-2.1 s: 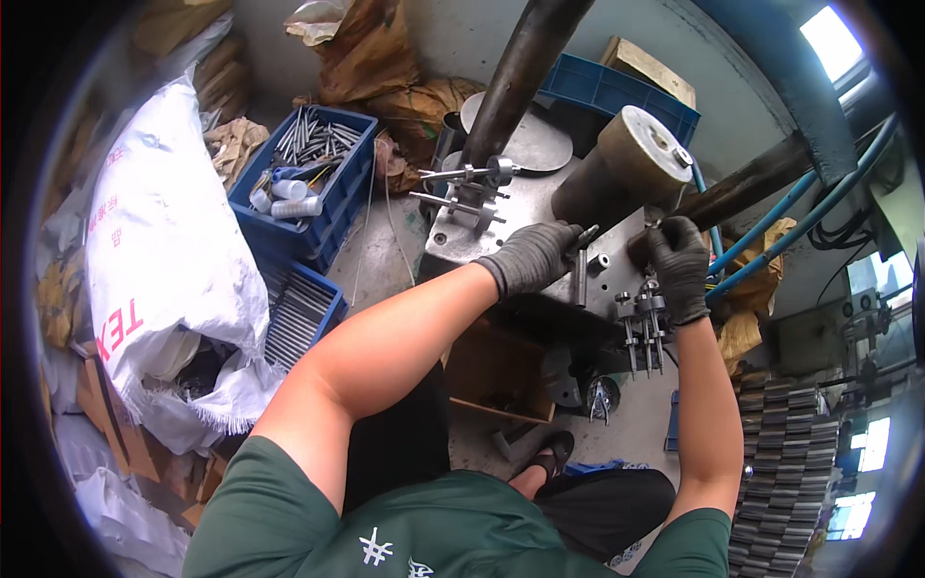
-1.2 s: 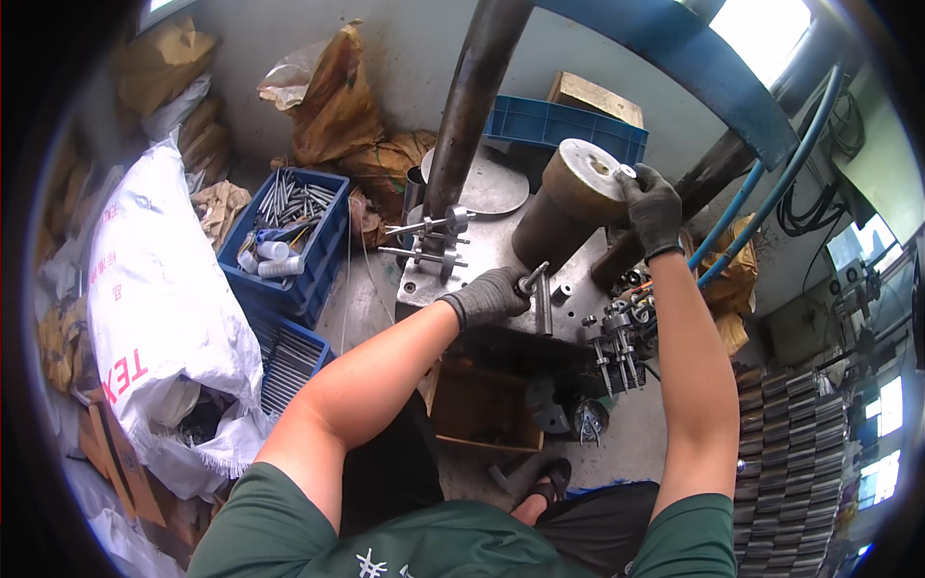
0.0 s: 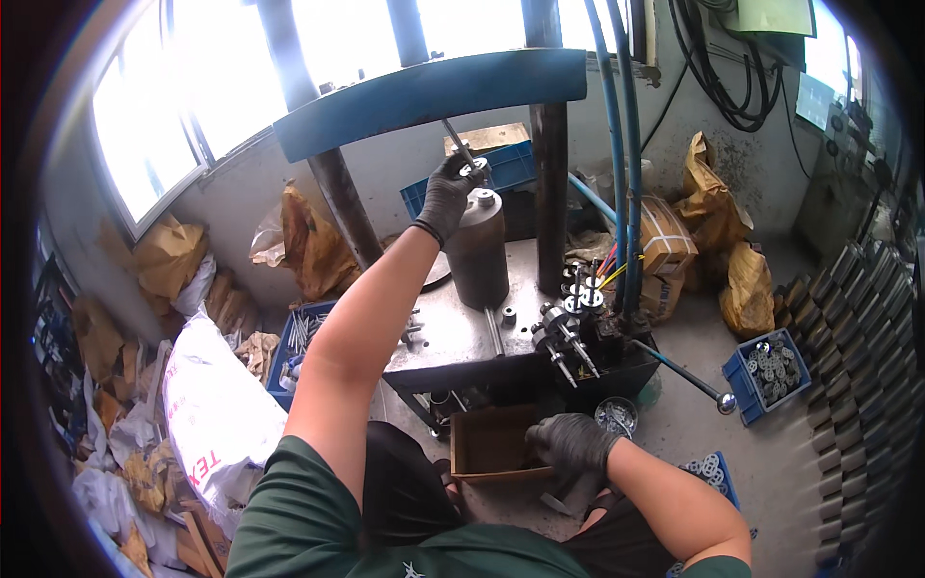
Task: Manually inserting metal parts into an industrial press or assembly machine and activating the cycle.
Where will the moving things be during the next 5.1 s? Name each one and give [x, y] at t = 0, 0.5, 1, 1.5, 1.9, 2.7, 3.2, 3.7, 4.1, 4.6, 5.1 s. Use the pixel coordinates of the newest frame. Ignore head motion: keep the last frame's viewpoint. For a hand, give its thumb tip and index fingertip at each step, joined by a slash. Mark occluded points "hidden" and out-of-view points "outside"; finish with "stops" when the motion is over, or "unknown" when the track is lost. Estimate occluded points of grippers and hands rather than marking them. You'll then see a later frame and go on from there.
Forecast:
blue press lever with ball knob: [682, 373] [682, 373] [682, 373] [664, 374] [663, 383] [661, 372] [664, 389] [663, 385] [663, 384] [669, 347] [681, 314]
left hand: [486, 167]/[479, 152] [490, 178]/[484, 160] [498, 175]/[485, 156] [499, 176]/[485, 156] [502, 177]/[488, 154] [502, 176]/[489, 154] [502, 175]/[490, 170] stops
right hand: [538, 450]/[532, 440] [551, 466]/[541, 458] [631, 406]/[630, 393] [685, 427]/[687, 420] [678, 442]/[686, 442] [689, 421]/[685, 414] [674, 460]/[674, 454] [679, 449]/[675, 435] [682, 446]/[678, 433] [711, 306]/[706, 283] [716, 223]/[715, 198]

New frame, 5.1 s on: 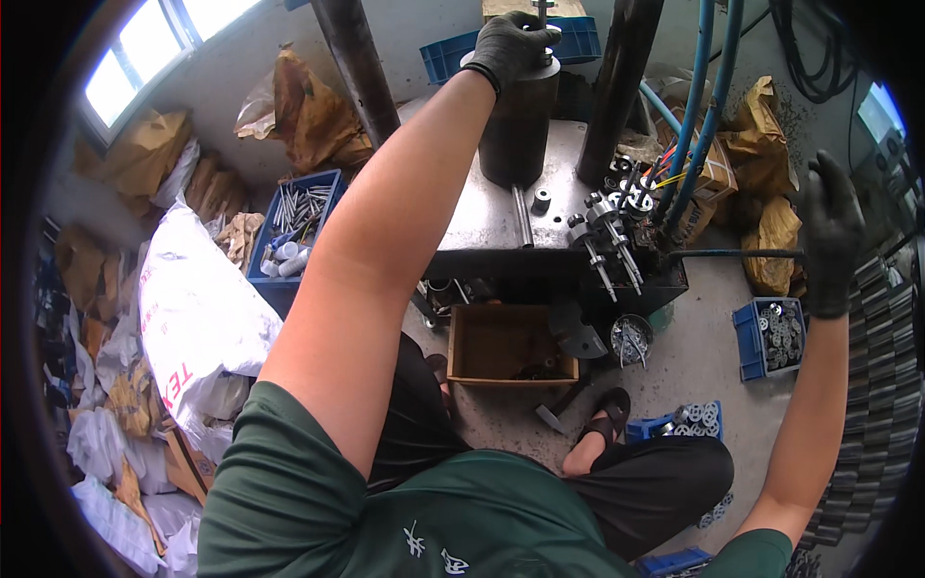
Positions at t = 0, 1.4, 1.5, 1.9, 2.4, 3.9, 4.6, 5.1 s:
steel shaft with round rotor: [543, 29] [546, 24] [546, 24] [548, 25] [547, 27] [580, 377] [566, 342] [560, 404]
blue press lever with ball knob: [744, 253] [710, 314] [710, 313] [714, 323] [743, 232] [730, 312] stops
left hand: [561, 38]/[538, 28] [559, 45]/[551, 41] [560, 39]/[551, 37] [563, 32]/[551, 31] [563, 43]/[545, 26] [583, 371]/[603, 349] [568, 345]/[576, 314] [545, 406]/[550, 388]
right hand: [814, 176]/[817, 150] [733, 386]/[730, 359] [733, 387]/[728, 362] [726, 404]/[718, 391] [789, 132]/[790, 117] [616, 333]/[573, 331] [578, 369]/[603, 319] [552, 421]/[570, 391]

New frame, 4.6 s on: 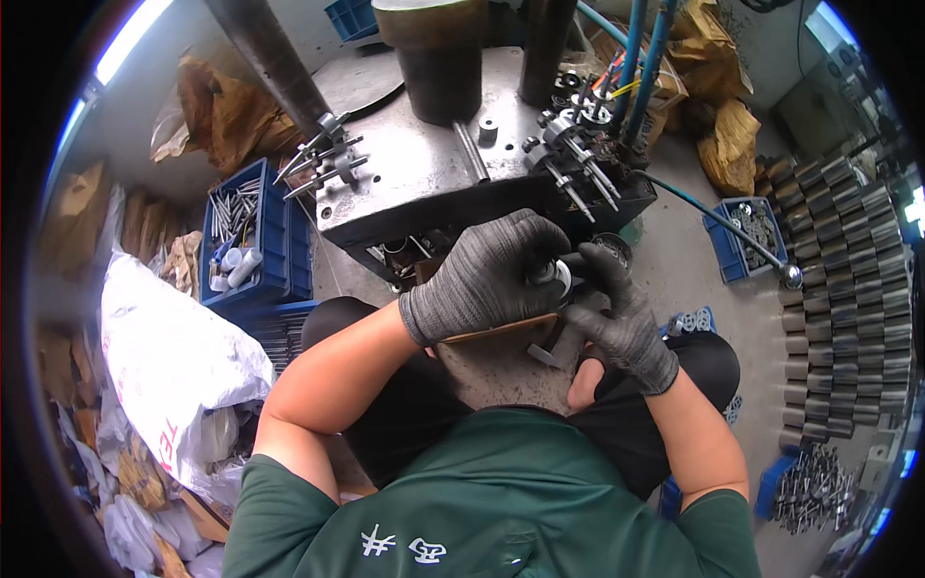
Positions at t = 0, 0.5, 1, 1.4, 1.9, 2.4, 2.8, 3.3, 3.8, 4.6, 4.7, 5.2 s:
steel shaft with round rotor: [554, 277] [560, 345] [561, 378] [669, 276] [586, 311] [579, 303] [581, 276] [488, 219] [433, 185] [435, 224] [441, 219] [450, 212]
large black-handled scissors: hidden [520, 308] [520, 308] [520, 308] [520, 308] [520, 308] [520, 308] [520, 308] [519, 313] [547, 209] [523, 178] [479, 150]
short steel ring bushing: hidden hidden hidden [437, 259] [429, 149] [424, 131] stops
left hand: [557, 281]/[559, 245] [545, 352]/[545, 330] [535, 391]/[528, 362] [474, 267]/[471, 262] [435, 150]/[438, 135] [419, 141]/[415, 126] [503, 179]/[505, 172] [493, 192]/[498, 187] [431, 145]/[436, 152] [451, 210]/[448, 214] [458, 208]/[450, 212] [468, 198]/[447, 206]
right hand: [572, 305]/[587, 245] [556, 365]/[567, 329] [553, 394]/[558, 342] [622, 292]/[639, 259] [569, 337]/[578, 289] [566, 330]/[578, 285] [560, 300]/[577, 253] [569, 299]/[563, 270] [533, 310]/[528, 302] [516, 257]/[511, 246] [489, 211]/[482, 198] [440, 152]/[442, 156]

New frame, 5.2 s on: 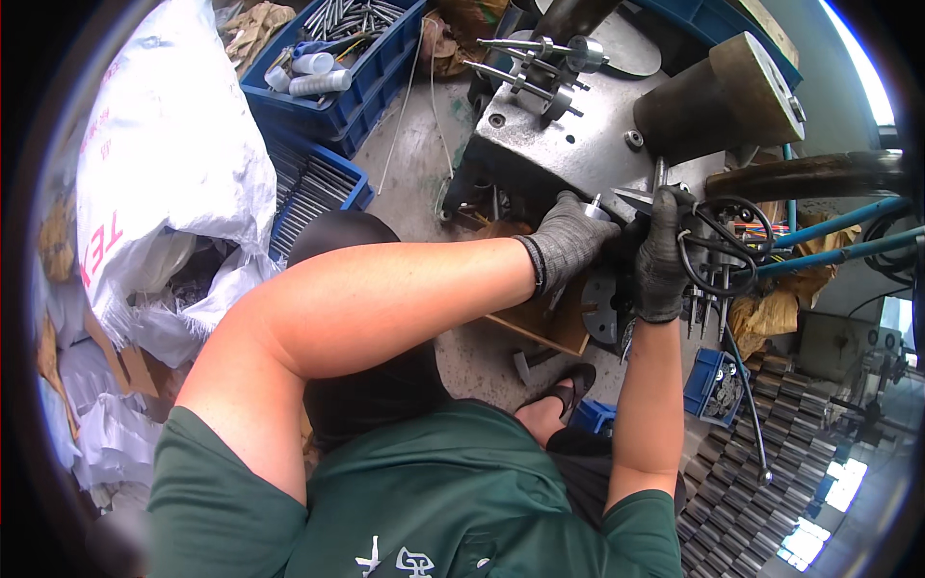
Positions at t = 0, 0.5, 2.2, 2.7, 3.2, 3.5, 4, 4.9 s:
large black-handled scissors: [691, 227] [678, 225] [670, 229] [670, 226] [679, 231] [680, 245] [668, 234] [680, 243]
left hand: [622, 229]/[586, 209] [622, 239]/[579, 212] [612, 220]/[587, 212] [609, 216]/[587, 212] [605, 214]/[605, 223] [590, 205]/[598, 220] [580, 203]/[597, 222] [591, 203]/[599, 219]
right hand: [664, 193]/[655, 192] [649, 200]/[642, 197] [659, 206]/[657, 199] [647, 202]/[645, 195] [652, 200]/[652, 192] [644, 200]/[641, 193] [634, 196]/[633, 191] [649, 204]/[645, 194]

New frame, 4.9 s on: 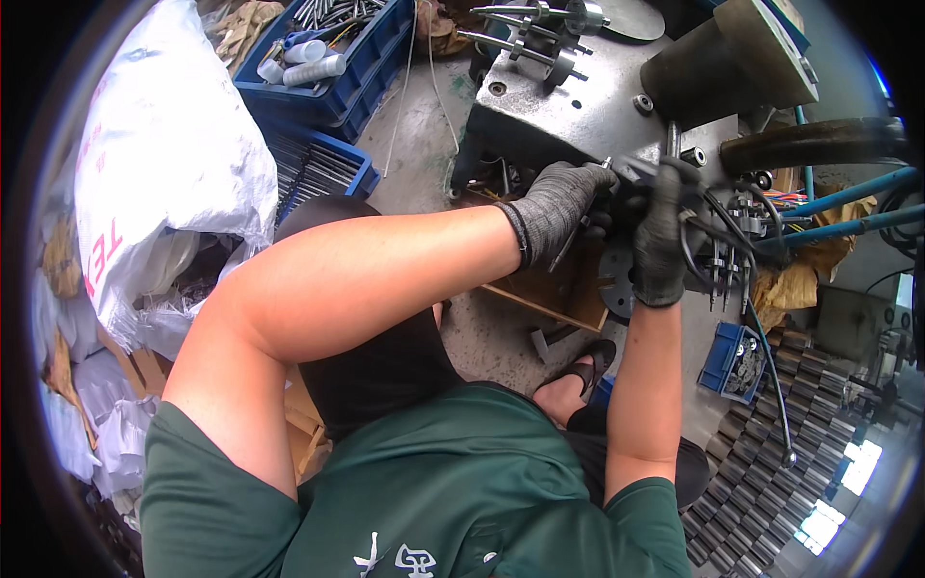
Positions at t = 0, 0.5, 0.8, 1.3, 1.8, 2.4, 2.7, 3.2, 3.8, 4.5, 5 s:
steel shaft with round rotor: [598, 179] [599, 178] [600, 178] [599, 179] [598, 179] [599, 180] [603, 181] [600, 179] [603, 179] [631, 129] [581, 16]
large black-handled scissors: [698, 210] [682, 192] [687, 196] [691, 200] [692, 203] [700, 212] [684, 199] [682, 202] [704, 269] [564, 293] [556, 289]
left hand: [602, 171]/[611, 187] [602, 172]/[615, 190] [581, 164]/[600, 181] [615, 178]/[606, 183] [623, 189]/[596, 180] [615, 177]/[613, 188] [596, 170]/[611, 186] [581, 167]/[602, 181] [598, 153]/[606, 180] [664, 147]/[625, 118] [585, 6]/[577, 7]
right hand: [664, 168]/[658, 159] [659, 164]/[652, 155] [655, 166]/[652, 157] [657, 168]/[653, 157] [662, 170]/[658, 160] [665, 168]/[660, 159] [656, 167]/[652, 160] [659, 170]/[654, 161] [675, 232]/[676, 222] [564, 296]/[573, 292] [629, 113]/[640, 104]

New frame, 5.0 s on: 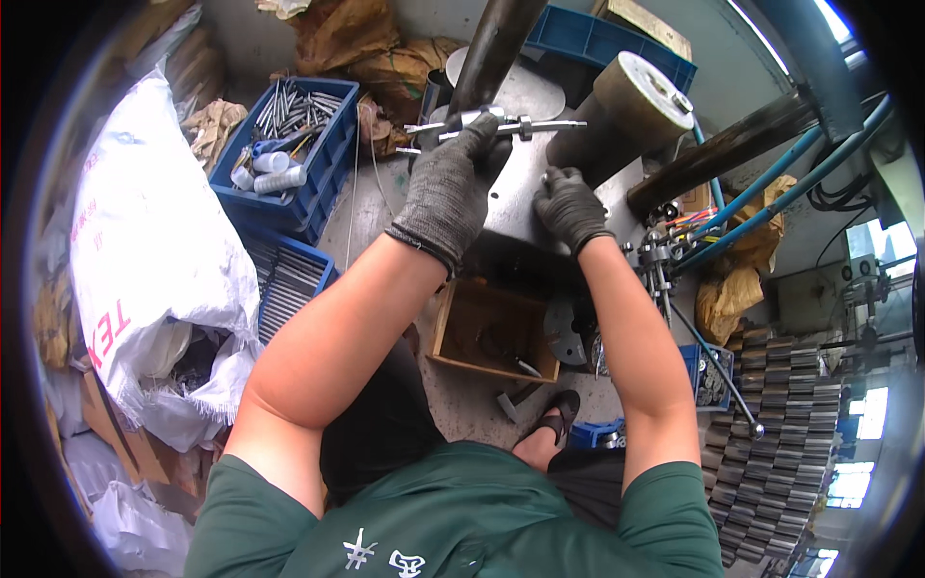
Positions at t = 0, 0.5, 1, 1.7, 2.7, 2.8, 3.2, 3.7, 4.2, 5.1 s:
steel shaft with round rotor: [484, 127] [533, 143] [528, 149] [571, 183] [635, 199] [660, 140] [681, 57] [688, 72] [686, 70] [676, 67]
short steel ring bushing: [548, 179] [545, 179] [547, 176] [599, 211] [647, 238] [660, 198] [685, 82] [687, 92] [686, 90] [672, 86]
left hand: [486, 118]/[481, 119] [537, 146]/[534, 152] [523, 128]/[532, 143] [585, 181]/[587, 178] [654, 210]/[643, 177] [677, 168]/[669, 139] [689, 69]/[689, 54] [699, 90]/[695, 73] [702, 91]/[691, 73] [692, 87]/[678, 57]
right hand: [541, 190]/[549, 179] [544, 213]/[549, 205] [542, 206]/[545, 196] [694, 108]/[699, 104] [652, 346]/[643, 342] [627, 368]/[620, 356] [587, 405]/[579, 394] [574, 433]/[572, 424] [591, 441]/[589, 428] [618, 441]/[617, 414]

